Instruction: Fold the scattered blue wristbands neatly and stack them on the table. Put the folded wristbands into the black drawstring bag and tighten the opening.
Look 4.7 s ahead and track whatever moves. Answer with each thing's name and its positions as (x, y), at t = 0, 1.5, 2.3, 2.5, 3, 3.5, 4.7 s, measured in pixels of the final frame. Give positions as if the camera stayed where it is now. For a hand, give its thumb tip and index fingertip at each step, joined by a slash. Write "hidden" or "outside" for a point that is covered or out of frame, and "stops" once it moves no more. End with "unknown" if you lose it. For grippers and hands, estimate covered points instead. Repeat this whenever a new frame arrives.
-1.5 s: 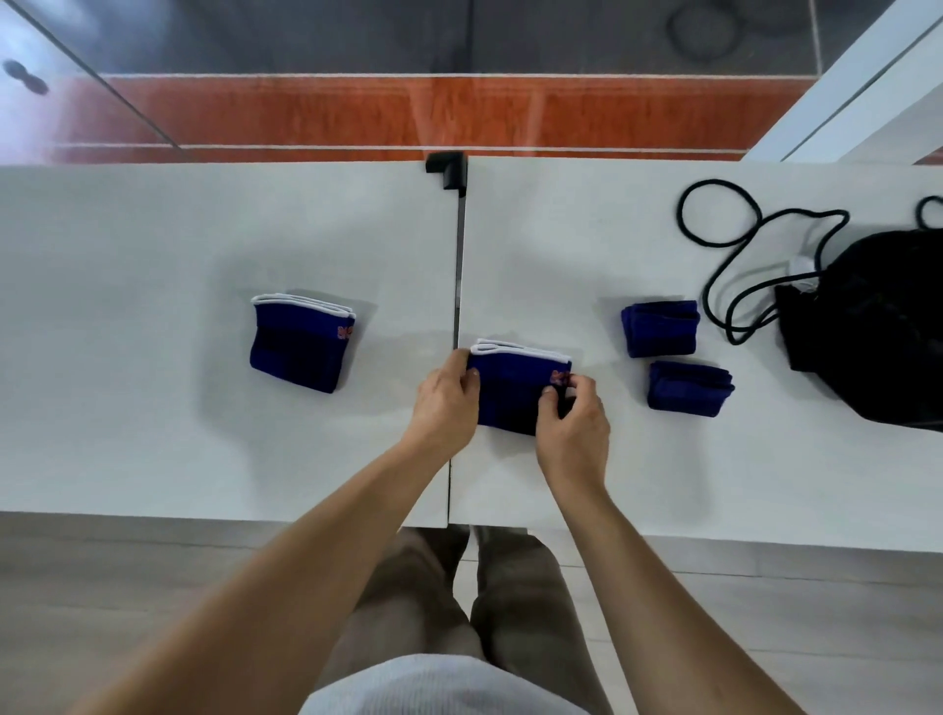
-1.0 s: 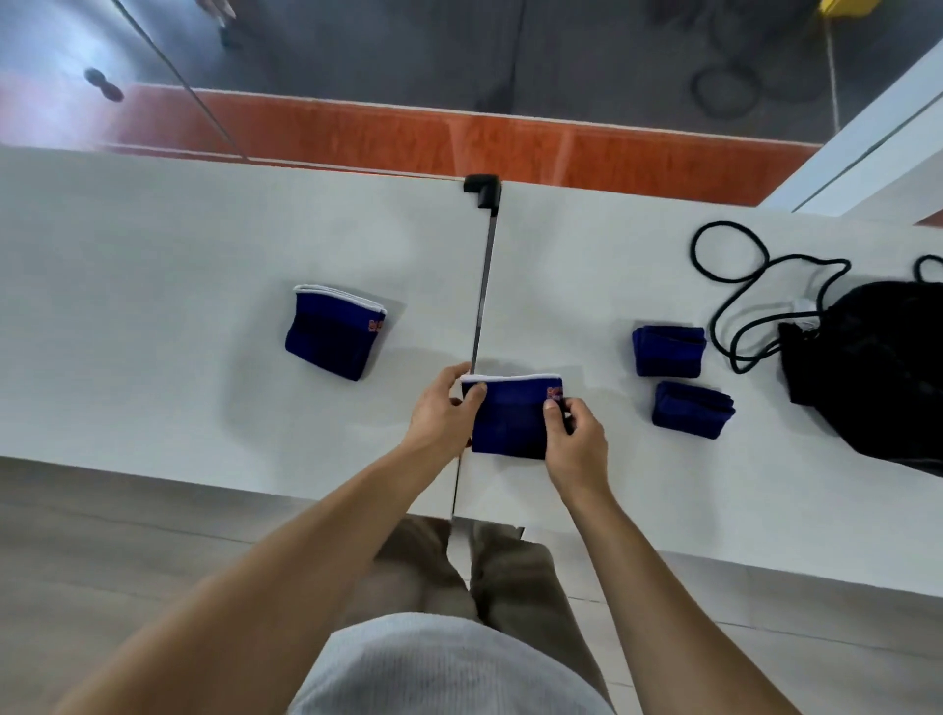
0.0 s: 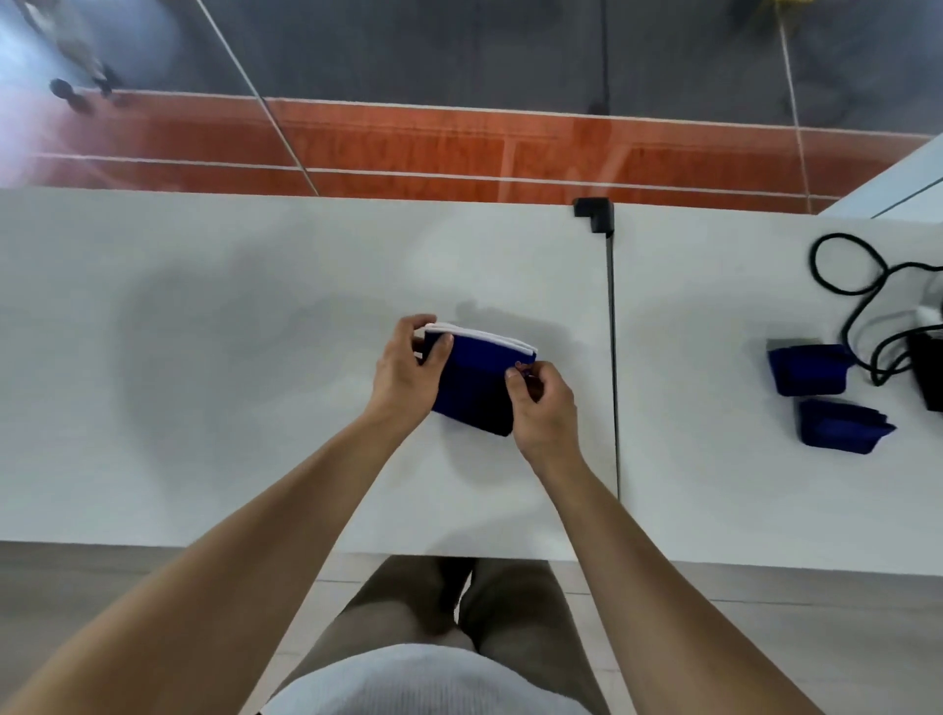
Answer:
folded blue band with white trim: (477, 380) (547, 419) (730, 417) stops
folded blue band with white trim: hidden (551, 376) (713, 372) (715, 369) (707, 370) stops
small blue wristband: (809, 370) (809, 370) (809, 370) (809, 370) (809, 370) (832, 397) outside
small blue wristband: (843, 426) (843, 426) (843, 426) (843, 426) (831, 423) (859, 451) outside
left hand: (443, 334)/(438, 322) (514, 386)/(501, 383) (688, 396)/(677, 386) (693, 397)/(674, 381) (835, 369)/(834, 331) (813, 405)/(825, 370) outside
right hand: (514, 368)/(513, 373) (585, 415)/(587, 415) (771, 418)/(773, 419) (799, 417)/(795, 411) (862, 445)/(866, 407) (891, 464)/(902, 434) outside

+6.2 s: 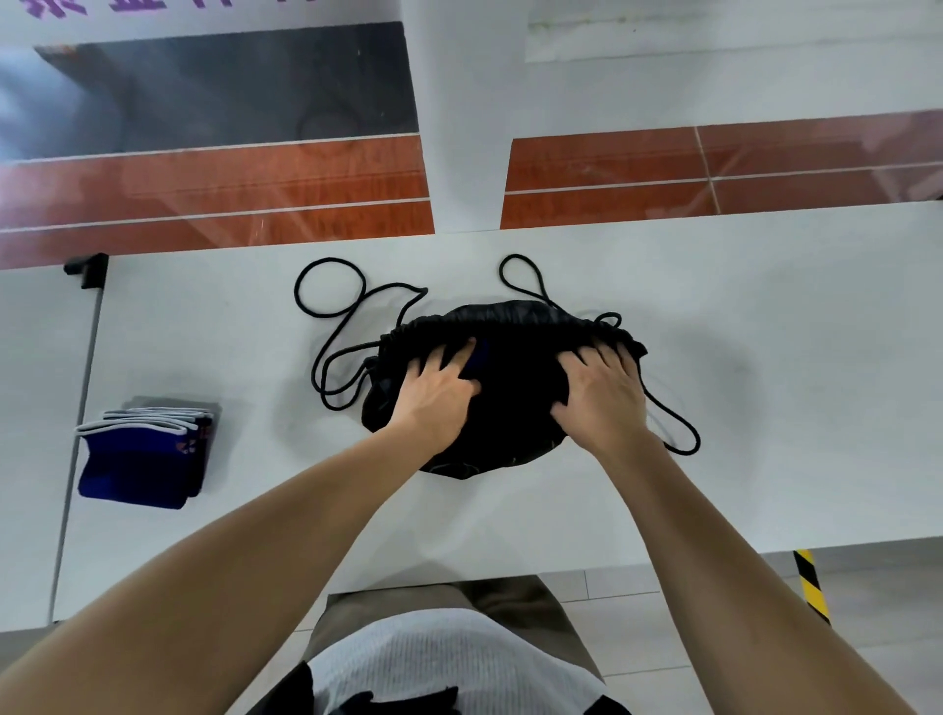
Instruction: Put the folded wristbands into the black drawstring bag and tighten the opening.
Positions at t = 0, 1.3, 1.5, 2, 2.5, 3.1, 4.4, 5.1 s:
folded blue band with white trim: (139, 463) (139, 463) (139, 463) (146, 464) (165, 486) (331, 438) (534, 365) (526, 364)
small blue wristband: (480, 358) (460, 367) (460, 367) (460, 367) (460, 367) (460, 367) hidden hidden
left hand: (466, 400)/(479, 386) (80, 514)/(77, 463) (84, 491)/(56, 439) (106, 479)/(80, 425) (120, 496)/(93, 435) (287, 448)/(257, 373) (505, 400)/(516, 357) (553, 411)/(545, 396)
right hand: (558, 399)/(562, 362) (168, 489)/(172, 432) (153, 486)/(173, 426) (159, 478)/(196, 418) (169, 488)/(206, 459) (355, 438)/(386, 399) (578, 350)/(593, 331) (635, 322)/(631, 331)

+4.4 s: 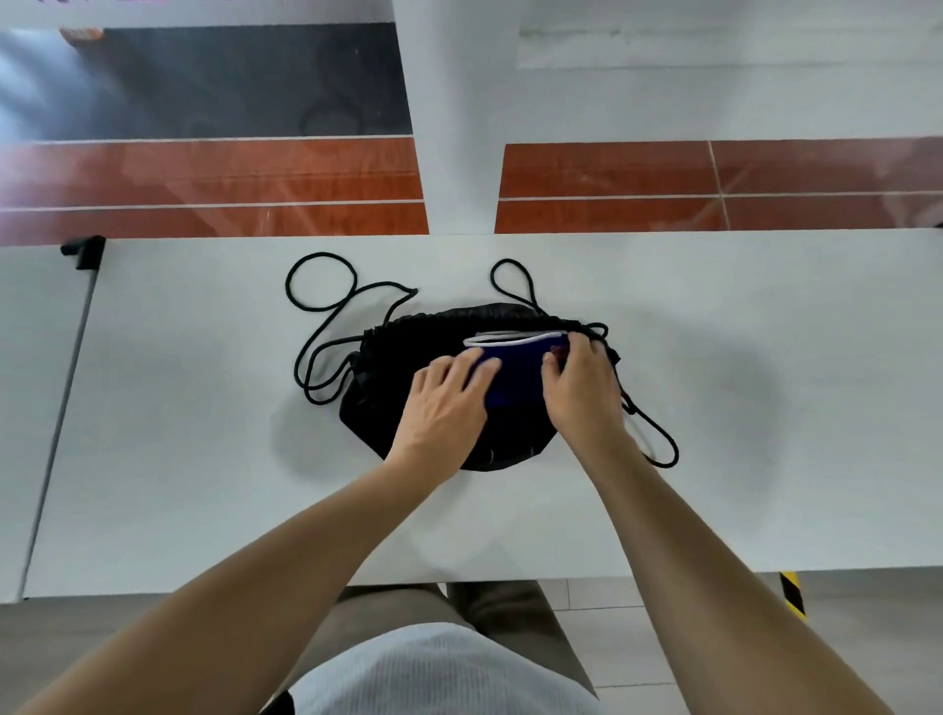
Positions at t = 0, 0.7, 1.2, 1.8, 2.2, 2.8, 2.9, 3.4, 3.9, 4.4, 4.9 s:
folded blue band with white trim: (516, 370) (509, 369) (501, 360) (494, 369) hidden hidden hidden hidden hidden hidden hidden
black drawstring bag: (479, 386) (479, 382) (482, 389) (493, 393) (477, 406) (469, 413) (473, 414) (478, 406) (479, 399) (475, 404) (208, 545)
left hand: (484, 404)/(498, 361) (531, 417)/(526, 402) (537, 399)/(538, 374) (401, 363)/(395, 334) (296, 304)/(273, 356) (330, 335)/(350, 337) (390, 346)/(397, 356) (310, 291)/(278, 343) (358, 330)/(366, 326) (439, 441)/(429, 380) (95, 525)/(82, 542)
right hand: (560, 358)/(577, 339) (615, 332)/(610, 341) (605, 337)/(609, 346) (652, 330)/(659, 357) (722, 301)/(715, 311) (642, 354)/(619, 367) (606, 347)/(586, 384) (661, 294)/(668, 351) (616, 338)/(620, 334) (563, 389)/(546, 385) (388, 422)/(378, 411)

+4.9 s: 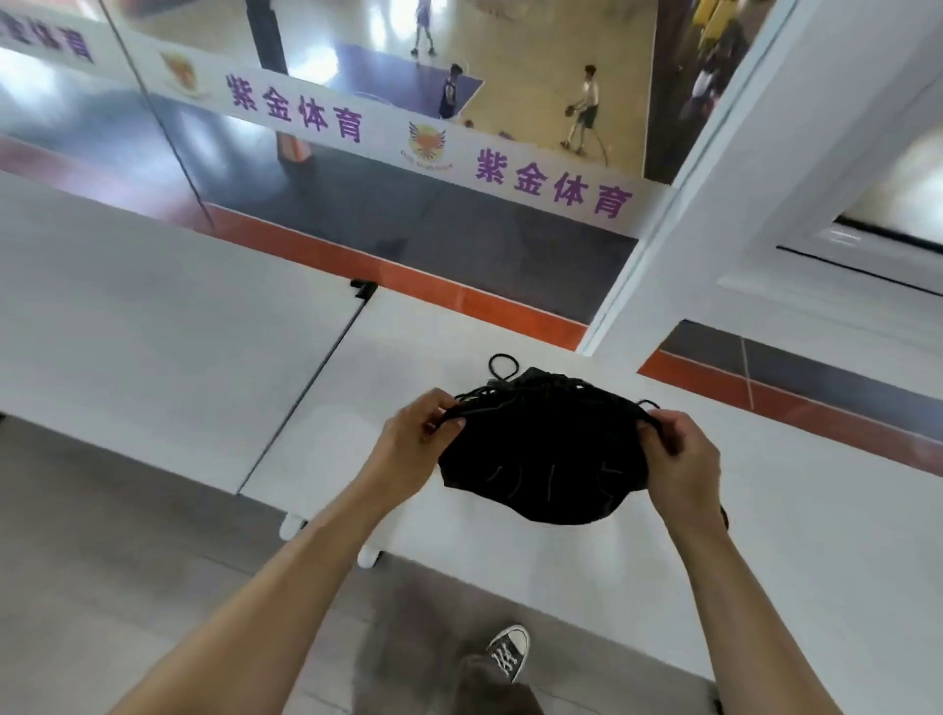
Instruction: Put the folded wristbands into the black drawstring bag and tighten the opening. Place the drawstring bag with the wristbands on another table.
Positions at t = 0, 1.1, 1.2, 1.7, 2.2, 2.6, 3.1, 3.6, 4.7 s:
black drawstring bag: (545, 448) outside outside hidden hidden hidden hidden hidden outside
left hand: (456, 423)/(457, 426) outside outside unknown
right hand: (643, 425)/(638, 418) outside outside outside outside unknown

